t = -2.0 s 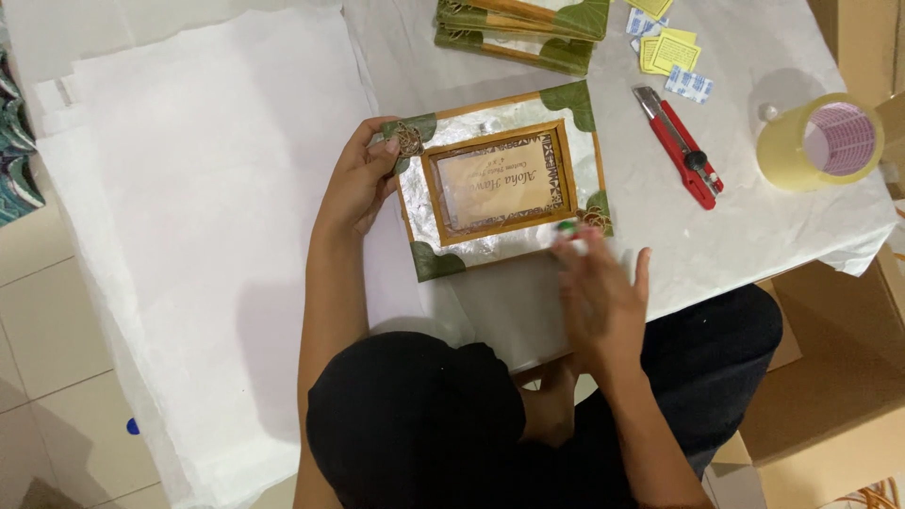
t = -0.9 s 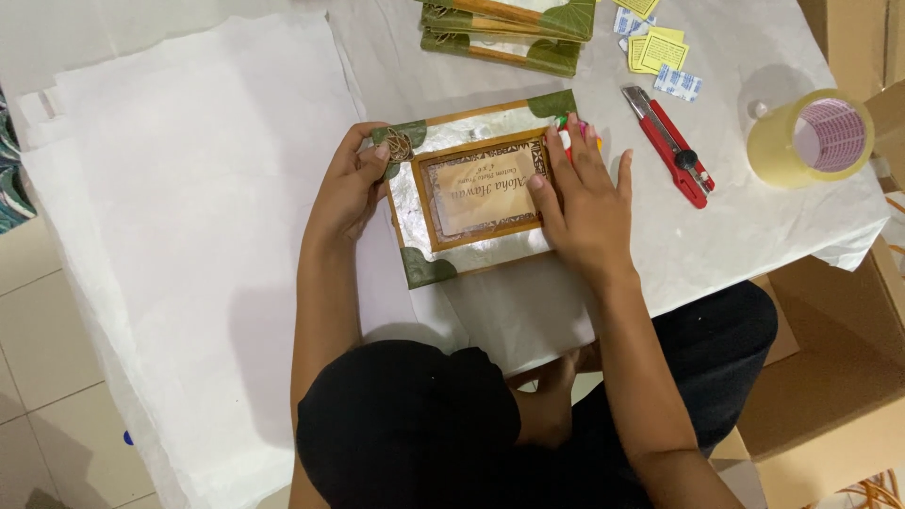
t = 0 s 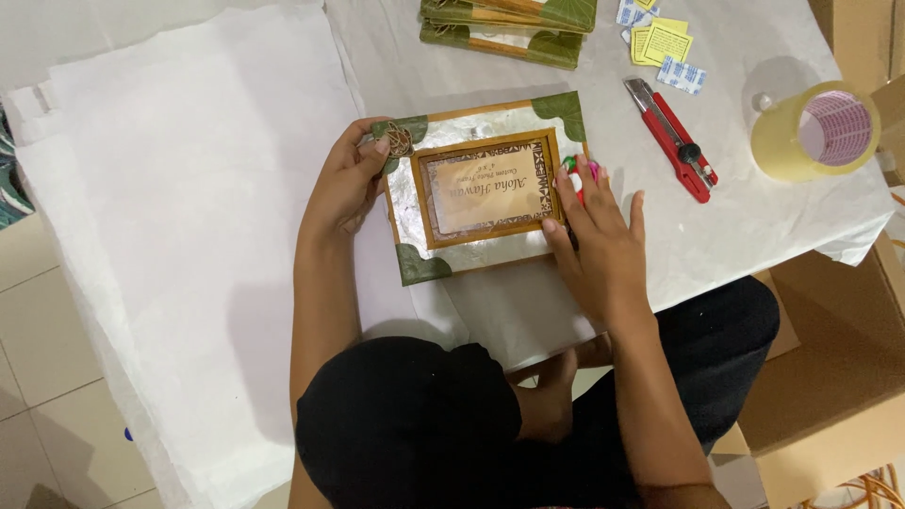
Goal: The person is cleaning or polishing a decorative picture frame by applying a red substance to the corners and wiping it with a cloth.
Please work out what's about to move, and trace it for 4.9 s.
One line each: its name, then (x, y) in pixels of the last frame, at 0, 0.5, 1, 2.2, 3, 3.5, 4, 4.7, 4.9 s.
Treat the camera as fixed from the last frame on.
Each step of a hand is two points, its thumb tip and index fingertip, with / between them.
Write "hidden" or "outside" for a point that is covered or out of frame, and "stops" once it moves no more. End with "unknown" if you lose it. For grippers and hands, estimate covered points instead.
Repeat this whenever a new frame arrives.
small multicolored cloth: (577, 174) (577, 149) (583, 178) (502, 118) (470, 128) (527, 121) (447, 116) (447, 117) (414, 124)
left hand: (388, 141)/(395, 123) (389, 140)/(394, 121) (388, 140)/(394, 125) (390, 139)/(397, 123) (392, 145)/(399, 133) (389, 147)/(395, 134) (390, 144)/(398, 133) (384, 143)/(394, 133) (375, 125)/(391, 136)
right hand: (545, 220)/(560, 170) (538, 195)/(556, 144) (547, 227)/(563, 175) (465, 167)/(472, 119) (430, 186)/(438, 132) (474, 163)/(497, 119) (404, 172)/(415, 120) (414, 169)/(414, 128) (386, 186)/(381, 132)

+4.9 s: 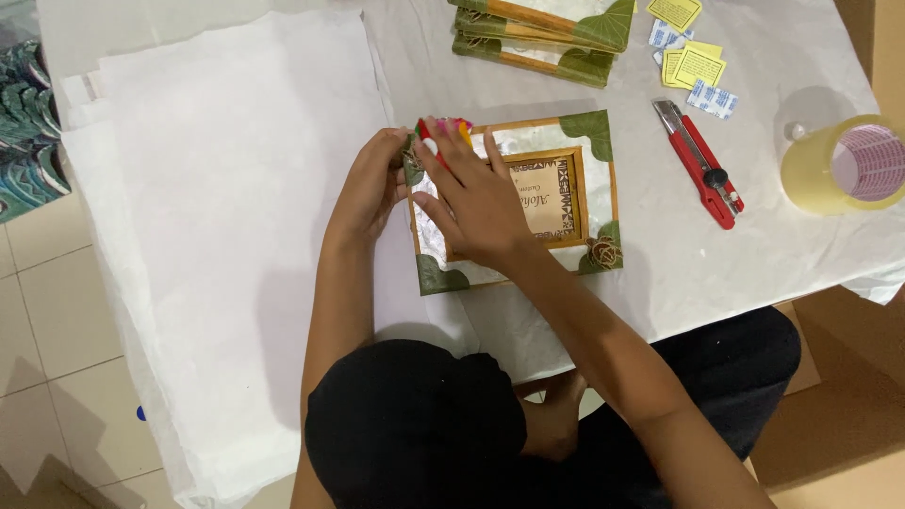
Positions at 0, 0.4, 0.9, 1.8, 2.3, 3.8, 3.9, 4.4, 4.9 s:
small multicolored cloth: (443, 133) (450, 146) (431, 138) (432, 139) (431, 138) (435, 124) (429, 135) (443, 154) (431, 133)
left hand: (405, 132)/(419, 143) (406, 124)/(416, 141) (405, 124)/(421, 149) (405, 129)/(424, 150) (406, 129)/(425, 143) (404, 122)/(425, 137) (402, 121)/(425, 140) (407, 118)/(432, 130) (399, 124)/(423, 136)
right hand: (412, 192)/(411, 139) (436, 186)/(423, 159) (401, 204)/(393, 156) (405, 203)/(399, 159) (415, 198)/(409, 164) (423, 180)/(408, 144) (422, 181)/(407, 155) (459, 165)/(448, 162) (445, 175)/(422, 167)

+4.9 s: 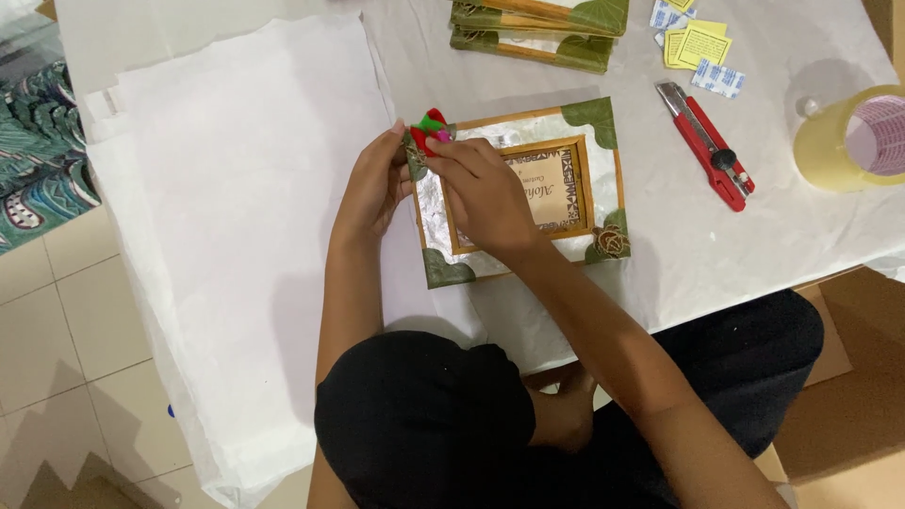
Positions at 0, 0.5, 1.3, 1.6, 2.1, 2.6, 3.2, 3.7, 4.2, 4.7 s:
small multicolored cloth: (430, 130) (432, 120) (429, 144) (428, 137) (428, 160) (431, 134) (408, 159) (426, 168) (438, 118) (410, 145)
right hand: (446, 172)/(423, 164) (438, 175)/(411, 151) (439, 176)/(423, 172) (419, 190)/(404, 162) (426, 184)/(442, 200) (417, 190)/(403, 157) (403, 225)/(398, 205) (438, 178)/(437, 187) (415, 193)/(415, 142) (403, 226)/(391, 182)

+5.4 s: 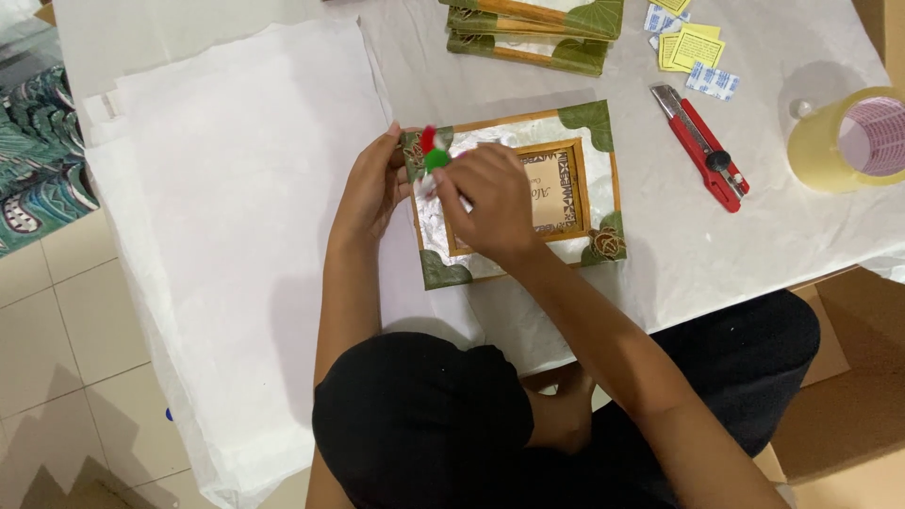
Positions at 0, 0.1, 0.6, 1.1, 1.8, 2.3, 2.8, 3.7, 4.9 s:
small multicolored cloth: (433, 157) (446, 142) (468, 112) (441, 119) (405, 165) (433, 152) (452, 132) (414, 173) (436, 145)
right hand: (435, 177)/(436, 190) (456, 162)/(455, 168) (442, 160)/(457, 113) (417, 188)/(423, 127) (403, 220)/(403, 211) (454, 164)/(451, 165) (441, 163)/(450, 125) (409, 219)/(393, 189) (419, 194)/(413, 142)

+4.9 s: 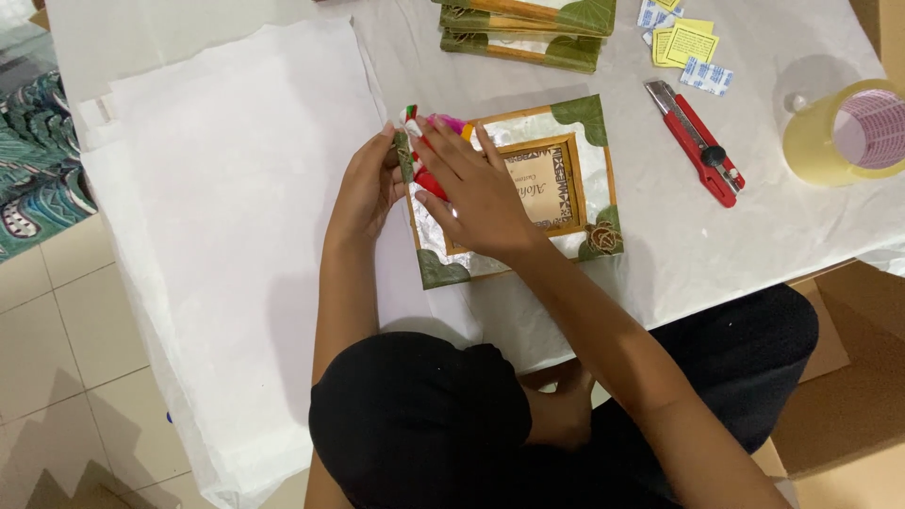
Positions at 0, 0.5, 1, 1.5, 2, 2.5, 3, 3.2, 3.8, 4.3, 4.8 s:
white picture frame with green corners: (509, 191) (508, 191) (508, 190) (508, 190) (508, 191) (505, 191) (493, 178) stops
small multicolored cloth: (431, 143) (413, 165) (407, 207) (474, 115) (439, 131) (408, 160) (400, 174) (403, 172) (429, 159) (488, 125) (478, 134)
left hand: (390, 123)/(417, 134) (389, 121)/(416, 129) (387, 130)/(415, 134) (391, 124)/(419, 133) (391, 123)/(418, 131) (386, 124)/(413, 130) (374, 138)/(385, 124) (379, 136)/(382, 122) (369, 134)/(378, 118) stops
right hand: (415, 192)/(408, 140) (410, 214)/(389, 187) (420, 225)/(409, 233) (465, 147)/(467, 102) (418, 191)/(412, 138) (416, 211)/(390, 184) (415, 217)/(389, 203) (418, 210)/(394, 197) (443, 178)/(432, 174) (499, 142)/(491, 139) (486, 148)/(478, 146)

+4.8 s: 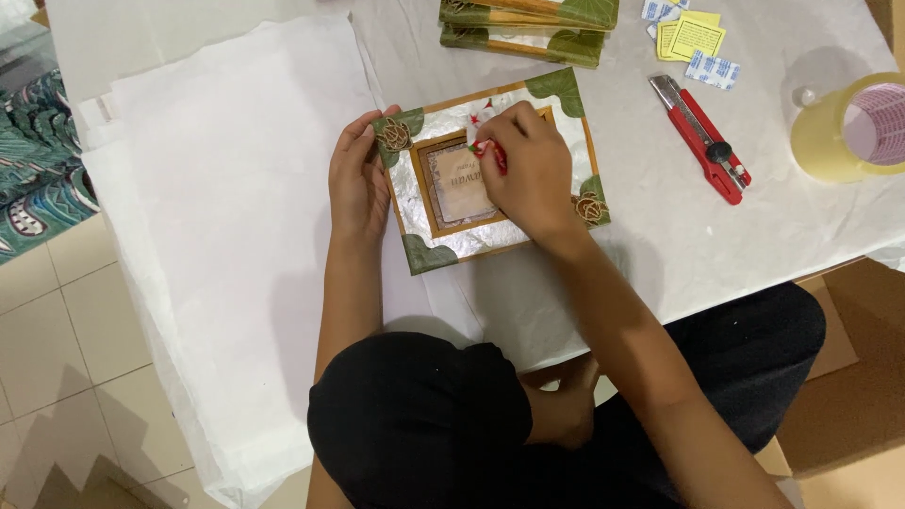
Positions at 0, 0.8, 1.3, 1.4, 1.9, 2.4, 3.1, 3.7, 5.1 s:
small multicolored cloth: (482, 130) (444, 157) (476, 135) (486, 133) (478, 141) (453, 165) (465, 157) (466, 150) (496, 139)
right hand: (490, 144)/(482, 142) (444, 183)/(437, 172) (480, 152)/(475, 147) (487, 149)/(483, 142) (476, 158)/(472, 151) (453, 185)/(446, 180) (466, 172)/(465, 165) (465, 170)/(465, 164) (495, 153)/(497, 146)

